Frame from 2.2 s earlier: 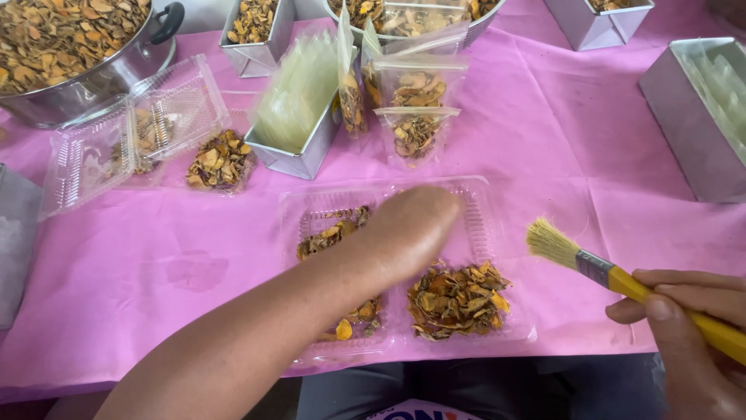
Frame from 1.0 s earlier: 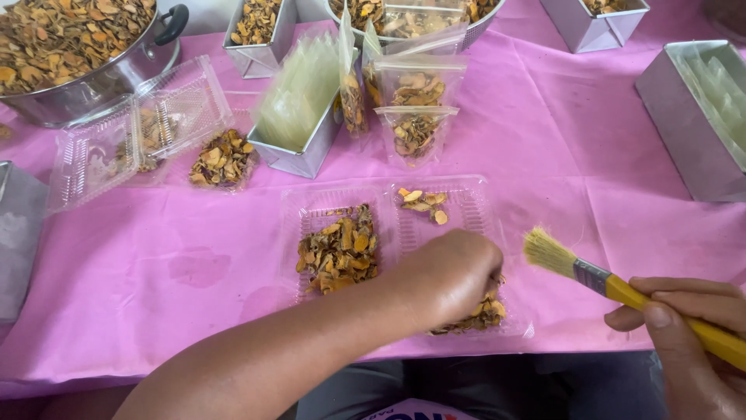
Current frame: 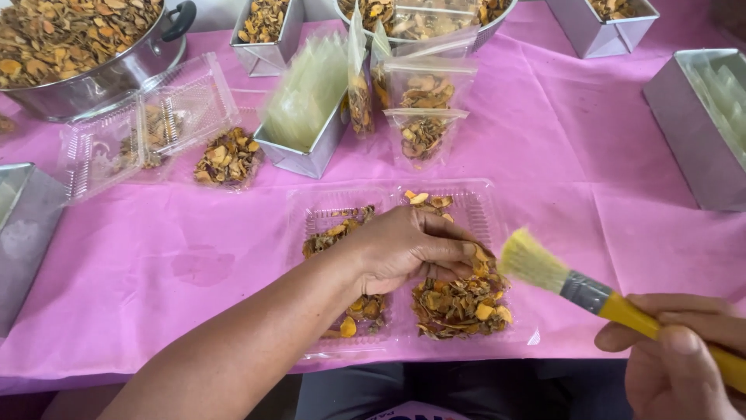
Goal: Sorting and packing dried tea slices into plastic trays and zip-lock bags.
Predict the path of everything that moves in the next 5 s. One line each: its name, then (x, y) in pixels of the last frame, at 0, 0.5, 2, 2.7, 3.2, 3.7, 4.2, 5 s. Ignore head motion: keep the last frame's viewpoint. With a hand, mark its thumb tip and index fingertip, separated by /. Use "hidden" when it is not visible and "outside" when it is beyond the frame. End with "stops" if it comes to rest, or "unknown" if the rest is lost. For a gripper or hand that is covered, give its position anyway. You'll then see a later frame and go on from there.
yellow-handled paintbrush: (632, 316) (605, 330) (669, 318) (657, 325) (606, 350) (629, 329) (636, 329) (626, 336)
dried tea slice with dark edge: (481, 257) (482, 251) hidden (471, 216) stops
small orange dried tea slice: hidden hidden hidden hidden (473, 262) (462, 235) (452, 211) (452, 211)
left hand: (472, 256)/(480, 250) (473, 256)/(481, 249) (437, 232)/(453, 248) (451, 307)/(456, 312) (470, 276)/(475, 268) (419, 199)/(427, 212) (408, 290)/(428, 301) (425, 323)/(432, 334)
right hand: (675, 330)/(650, 329) (632, 334)/(615, 343) (702, 316)/(670, 324) (688, 327)/(662, 330) (613, 362)/(604, 351) (639, 324)/(629, 326) (655, 326)/(640, 330) (637, 331)/(621, 342)

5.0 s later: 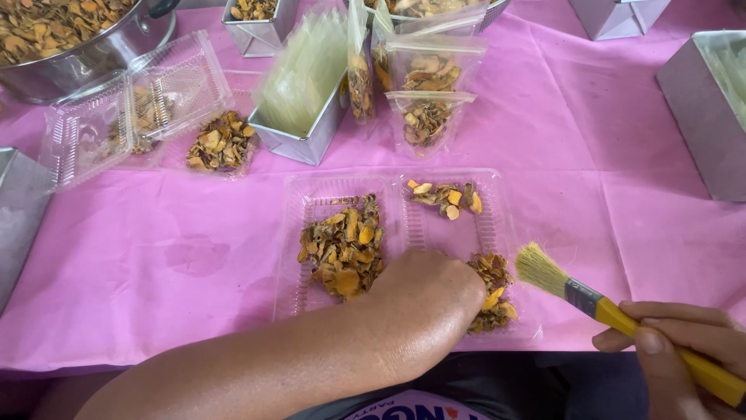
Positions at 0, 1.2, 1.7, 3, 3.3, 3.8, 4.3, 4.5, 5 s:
yellow-handled paintbrush: (635, 328) (558, 353) (652, 345) (645, 326) (650, 329) (589, 352) (618, 313) (641, 308) (657, 300)
brown dried tea slice: hidden (459, 279) (455, 278) (455, 215) (455, 215) (455, 215) (455, 215) hidden hidden
broad orange dried tea slice: hidden hidden hidden hidden hidden hidden (477, 265) (462, 235) (452, 213)
left hand: (425, 313)/(432, 324) (455, 286)/(462, 285) (451, 285)/(464, 279) (421, 278)/(432, 299) (421, 300)/(442, 305) (441, 275)/(473, 265) (460, 274)/(487, 249) (440, 230)/(461, 227) (450, 202)/(442, 210)
right hand: (647, 323)/(630, 334) (549, 365)/(561, 352) (700, 382)/(656, 328) (679, 326)/(658, 327) (684, 329)/(663, 330) (599, 363)/(589, 343) (637, 312)/(624, 307) (658, 303)/(645, 309) (667, 295)/(658, 302)

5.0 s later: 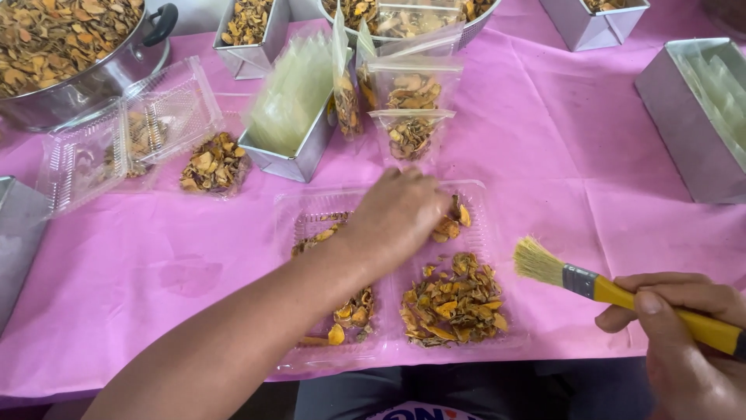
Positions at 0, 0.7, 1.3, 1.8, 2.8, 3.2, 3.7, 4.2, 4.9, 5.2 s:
yellow-handled paintbrush: (638, 302) (598, 306) (597, 341) (635, 310) (628, 321) (623, 329) (611, 339) (577, 326) (586, 285) (609, 302)
broad orange dried tea slice: (436, 222) (423, 196) stops
left hand: (438, 213)/(430, 220) (443, 278)/(443, 273) (463, 256)/(470, 250) (422, 199)/(429, 213) (429, 301)/(434, 303) (416, 283)/(432, 303) (455, 280)/(460, 276) (444, 271)/(451, 264) (447, 257)/(454, 252) (446, 253)/(452, 249)
right hand: (647, 297)/(639, 304) (592, 295)/(577, 308) (596, 340)/(586, 341) (639, 303)/(624, 310) (630, 312)/(614, 326) (632, 328)/(619, 334) (613, 346)/(604, 343) (594, 325)/(578, 325) (611, 276)/(592, 278) (610, 302)/(595, 303)

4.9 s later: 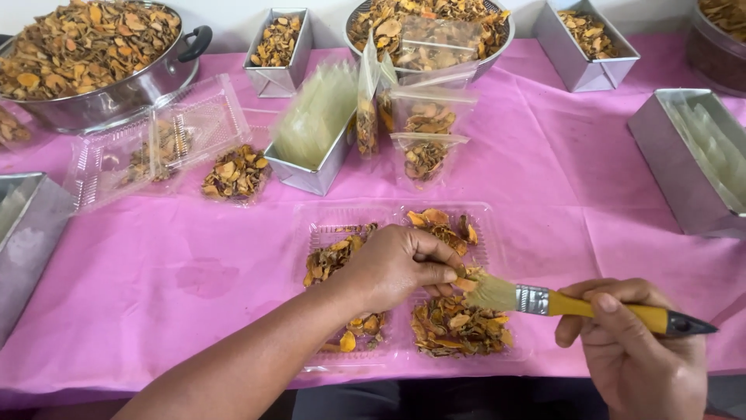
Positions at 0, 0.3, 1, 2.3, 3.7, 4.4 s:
yellow-handled paintbrush: (589, 308) (611, 323) (632, 329) (626, 341) (586, 356) (588, 346)
tan-orange dried tea slice: (464, 282) (466, 277) hidden (438, 216) stops
left hand: (459, 276)/(465, 272) (457, 272)/(462, 269) (438, 240)/(435, 241) (437, 323)/(439, 331) (470, 291)/(473, 274) (469, 279)/(470, 264)
right hand: (612, 300)/(594, 301) (612, 323)/(598, 324) (636, 320)/(617, 325) (629, 333)/(620, 342) (586, 341)/(570, 355) (596, 330)/(580, 344)

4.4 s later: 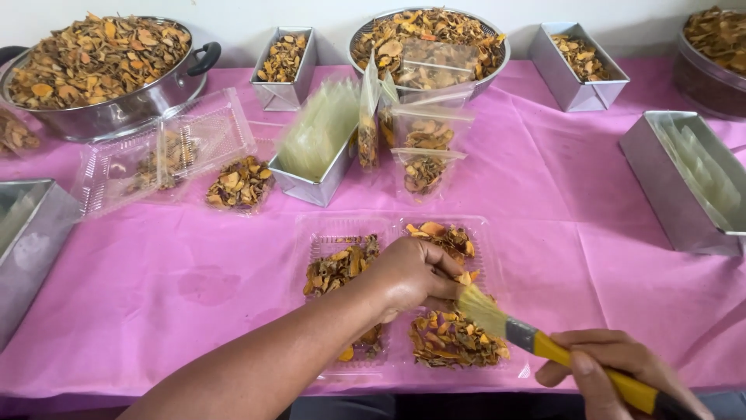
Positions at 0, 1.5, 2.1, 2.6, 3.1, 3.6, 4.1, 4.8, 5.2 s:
yellow-handled paintbrush: (574, 359) (611, 320) (606, 364) (559, 377) (623, 326) (641, 337) (636, 341) (628, 343) (619, 342)
pale yellow dried tea slice: (465, 279) (464, 271) (460, 270) (465, 269) (449, 238) hidden hidden hidden hidden
left hand: (461, 292)/(463, 278) (465, 286)/(462, 269) (455, 280)/(457, 266) (463, 282)/(464, 268) (449, 246)/(451, 241) (423, 240)/(436, 246) (434, 247)/(433, 259) (442, 315)/(449, 331) (446, 310)/(459, 326)
right hand: (581, 344)/(566, 358) (611, 319)/(600, 320) (619, 385)/(595, 356) (539, 381)/(553, 363) (625, 325)/(611, 331) (649, 337)/(643, 338) (642, 340)/(636, 342) (637, 340)/(628, 343) (626, 341)/(616, 344)

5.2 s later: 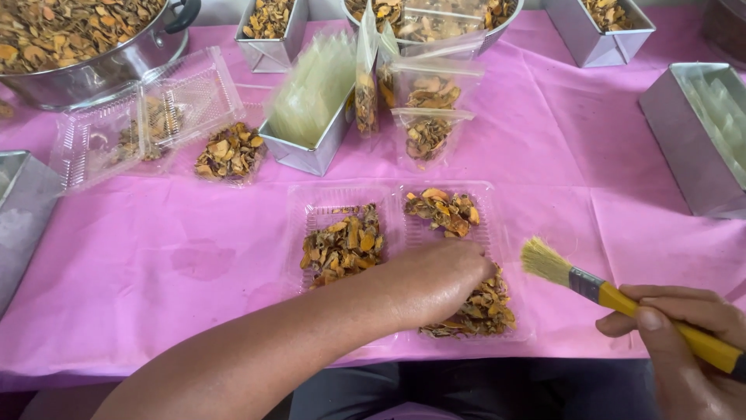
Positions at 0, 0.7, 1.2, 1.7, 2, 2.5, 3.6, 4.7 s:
yellow-handled paintbrush: (639, 310) (630, 313) (630, 314) (626, 315) (629, 317) (614, 330) (617, 311) (630, 311)
left hand: (453, 280)/(466, 296) (439, 294)/(449, 295) (432, 288)/(444, 285) (434, 290)/(443, 297) (437, 290)/(459, 291) (476, 273)/(480, 267) (468, 267)/(474, 257) (455, 240)/(447, 243)
right hand: (648, 310)/(635, 312) (637, 312)/(626, 312) (639, 310)/(625, 311) (628, 314)/(613, 312) (631, 316)/(620, 318) (619, 322)/(599, 322) (625, 303)/(609, 309) (630, 300)/(616, 301)

